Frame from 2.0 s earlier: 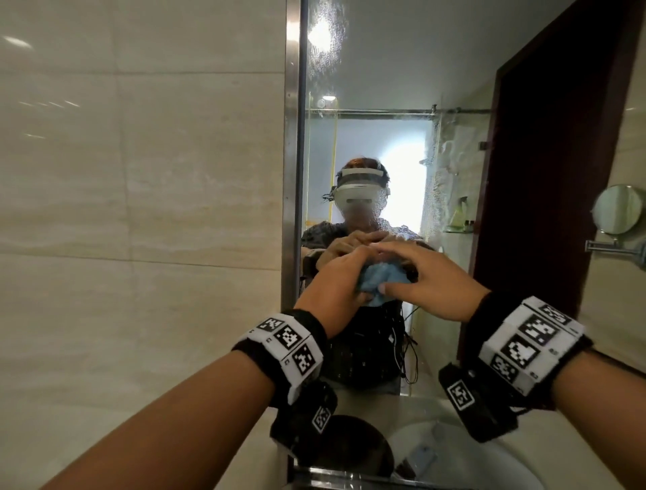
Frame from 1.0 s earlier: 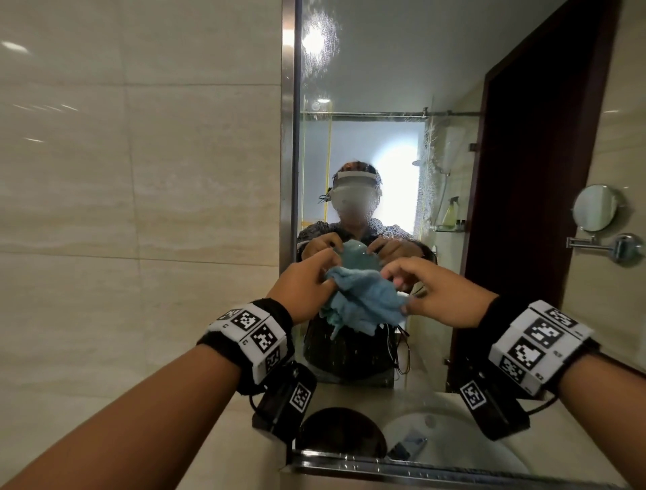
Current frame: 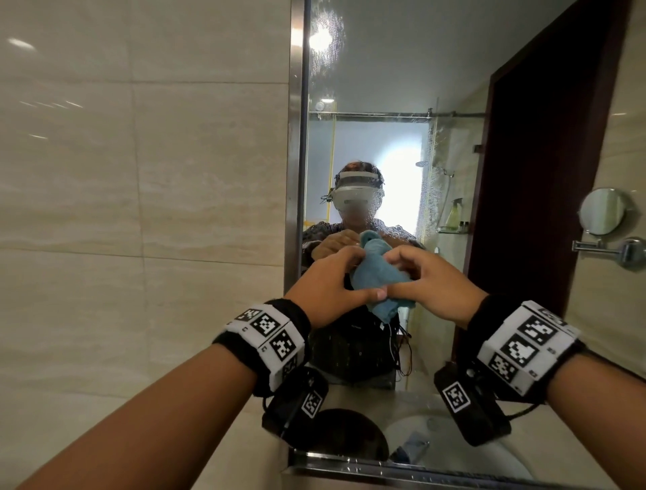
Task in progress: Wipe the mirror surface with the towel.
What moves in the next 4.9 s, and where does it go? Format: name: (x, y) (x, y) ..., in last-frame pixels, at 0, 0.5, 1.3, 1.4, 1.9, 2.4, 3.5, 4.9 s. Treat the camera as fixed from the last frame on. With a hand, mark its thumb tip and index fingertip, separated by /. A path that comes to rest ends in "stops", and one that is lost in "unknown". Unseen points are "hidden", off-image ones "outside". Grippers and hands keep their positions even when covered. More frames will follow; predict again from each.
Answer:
blue towel: (381, 282) (402, 223) (381, 236) (383, 233) (380, 225) (373, 274) (397, 295) (406, 232)
left hand: (388, 292)/(371, 252) (359, 261)/(359, 222) (349, 289)/(343, 212) stops
right hand: (378, 291)/(376, 268) (405, 224)/(399, 192) (378, 259)/(373, 226) (392, 254)/(374, 224) (382, 234)/(382, 215) (364, 277)/(368, 272) (400, 314)/(389, 294) (410, 233)/(403, 215)

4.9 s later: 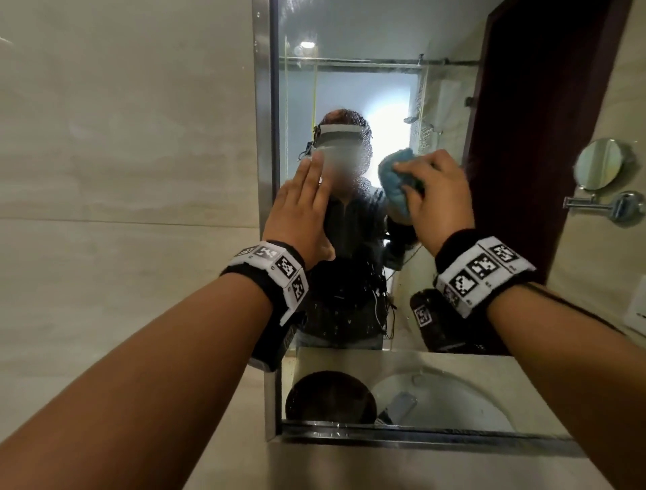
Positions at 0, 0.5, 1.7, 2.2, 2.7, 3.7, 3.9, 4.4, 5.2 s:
blue towel: (402, 183) (366, 214) (357, 290) (363, 281) (376, 238) (363, 317) (394, 239) (393, 260) (394, 294)
left hand: (335, 252)/(330, 163) (313, 299)/(320, 220) (310, 301)/(319, 221) (310, 299)/(320, 220) (313, 299)/(319, 221) (315, 297)/(319, 219) (313, 298)/(319, 220) (315, 302)/(319, 221) (316, 297)/(320, 220)
right hand: (406, 184)/(399, 162) (369, 237)/(357, 203) (374, 320)/(354, 296) (368, 308)/(357, 284) (385, 258)/(368, 237) (367, 335)/(350, 317) (406, 256)/(389, 229) (391, 281)/(386, 255) (395, 314)/(386, 292)

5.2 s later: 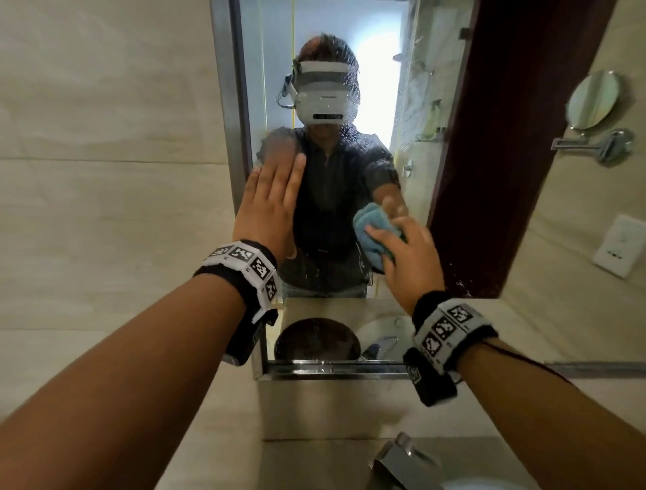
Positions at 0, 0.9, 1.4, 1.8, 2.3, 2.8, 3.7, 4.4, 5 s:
blue towel: (376, 233) (335, 205) (325, 259) (349, 220) (347, 261) (329, 204) (293, 154) (294, 260) (287, 302)
left hand: (296, 240)/(296, 153) (305, 271)/(295, 202) (303, 283)/(294, 206) (305, 279)/(298, 204) (329, 301)/(349, 269) (309, 229)/(322, 198) (275, 196)/(285, 145) (270, 293)/(295, 260) (257, 344)/(290, 311)
right hand: (377, 253)/(368, 232) (333, 229)/(327, 202) (325, 271)/(320, 245) (351, 249)/(339, 213) (359, 279)/(351, 253) (375, 240)/(371, 190) (355, 241)/(363, 179) (340, 282)/(335, 223) (340, 281)/(336, 222)

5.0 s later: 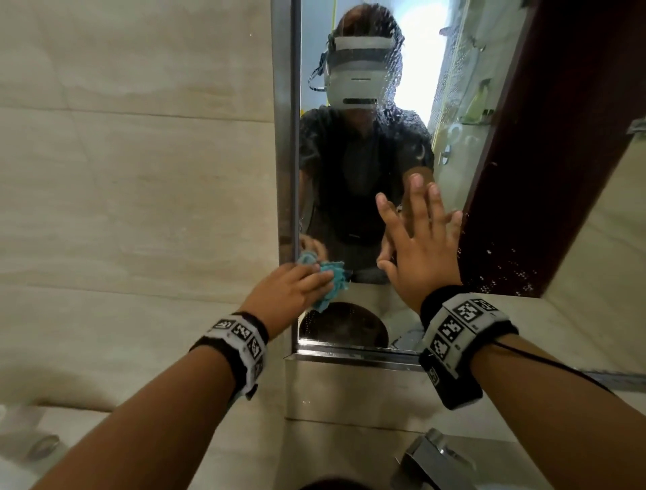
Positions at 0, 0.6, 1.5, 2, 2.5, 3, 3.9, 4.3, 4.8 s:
blue towel: (323, 281) (326, 254) (329, 253) (329, 246) (326, 236) (327, 253) (351, 299) (361, 301) (335, 298)
left hand: (289, 322)/(326, 291) (294, 281)/(326, 252) (300, 287)/(329, 258) (305, 276)/(331, 252) (304, 258)/(328, 234) (301, 278)/(328, 251) (328, 326)/(358, 300) (339, 336)/(368, 309) (307, 326)/(340, 298)
right hand: (382, 262)/(385, 194) (382, 288)/(381, 226) (382, 288)/(382, 226) (383, 282)/(381, 227) (387, 281)/(382, 228) (383, 284)/(381, 229) (402, 290)/(410, 227) (404, 292)/(410, 229) (404, 292)/(410, 236)

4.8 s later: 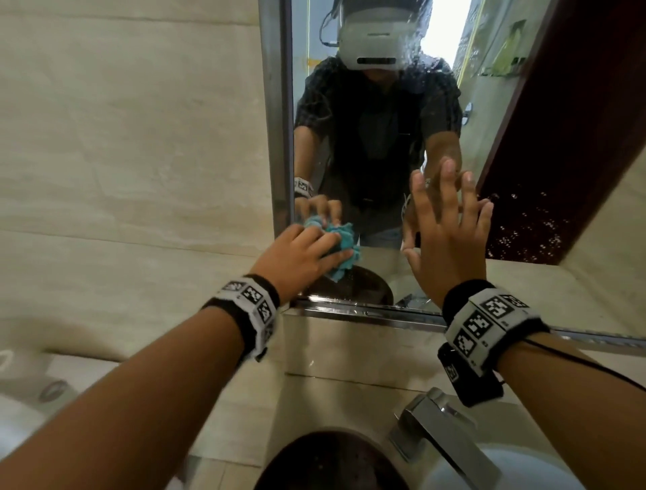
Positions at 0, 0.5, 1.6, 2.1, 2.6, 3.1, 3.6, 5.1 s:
blue towel: (335, 250) (321, 229) (321, 254) (320, 294) (348, 296) (350, 301) (368, 299) (375, 218)
left hand: (305, 279)/(341, 250) (292, 263)/(324, 236) (297, 280)/(323, 252) (299, 327)/(321, 295) (334, 325)/(352, 304) (340, 331)/(351, 309) (359, 323)/(371, 304) (358, 234)/(382, 223)
right hand: (412, 244)/(423, 177) (381, 242)/(376, 190) (375, 250)/(376, 194) (407, 279)/(400, 227) (419, 274)/(405, 230) (421, 266)/(406, 229) (423, 267)/(405, 231) (418, 262)/(446, 187)

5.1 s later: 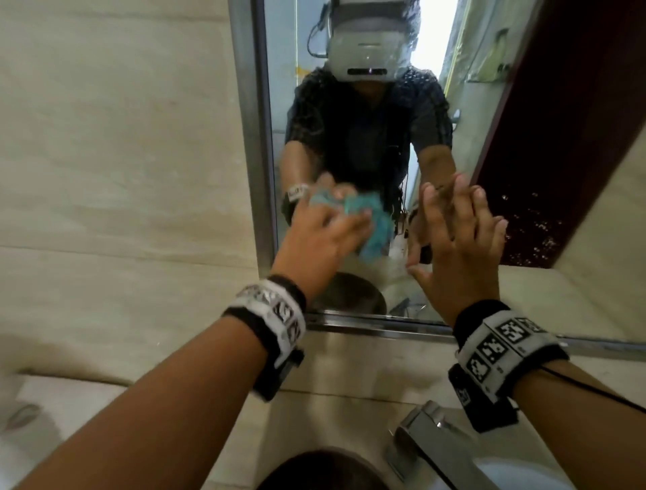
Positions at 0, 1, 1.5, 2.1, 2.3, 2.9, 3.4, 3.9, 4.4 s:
blue towel: (361, 222) (381, 223) (365, 248) (326, 313) (371, 329) (435, 386) (439, 391) (457, 420) (448, 395)
left hand: (343, 240)/(368, 228) (354, 247)/(386, 225) (344, 272)/(368, 245) (305, 333)/(325, 311) (351, 339)/(359, 316) (444, 435)/(424, 381) (439, 414)/(427, 326) (427, 380)/(418, 376) outside/(374, 438)
right hand: (408, 268)/(433, 189) (414, 272)/(428, 216) (410, 275)/(428, 218) (404, 297)/(417, 227) (392, 312)/(391, 267) (470, 371)/(464, 351) (490, 372)/(491, 356) (465, 382)/(455, 387) (488, 314)/(464, 321)

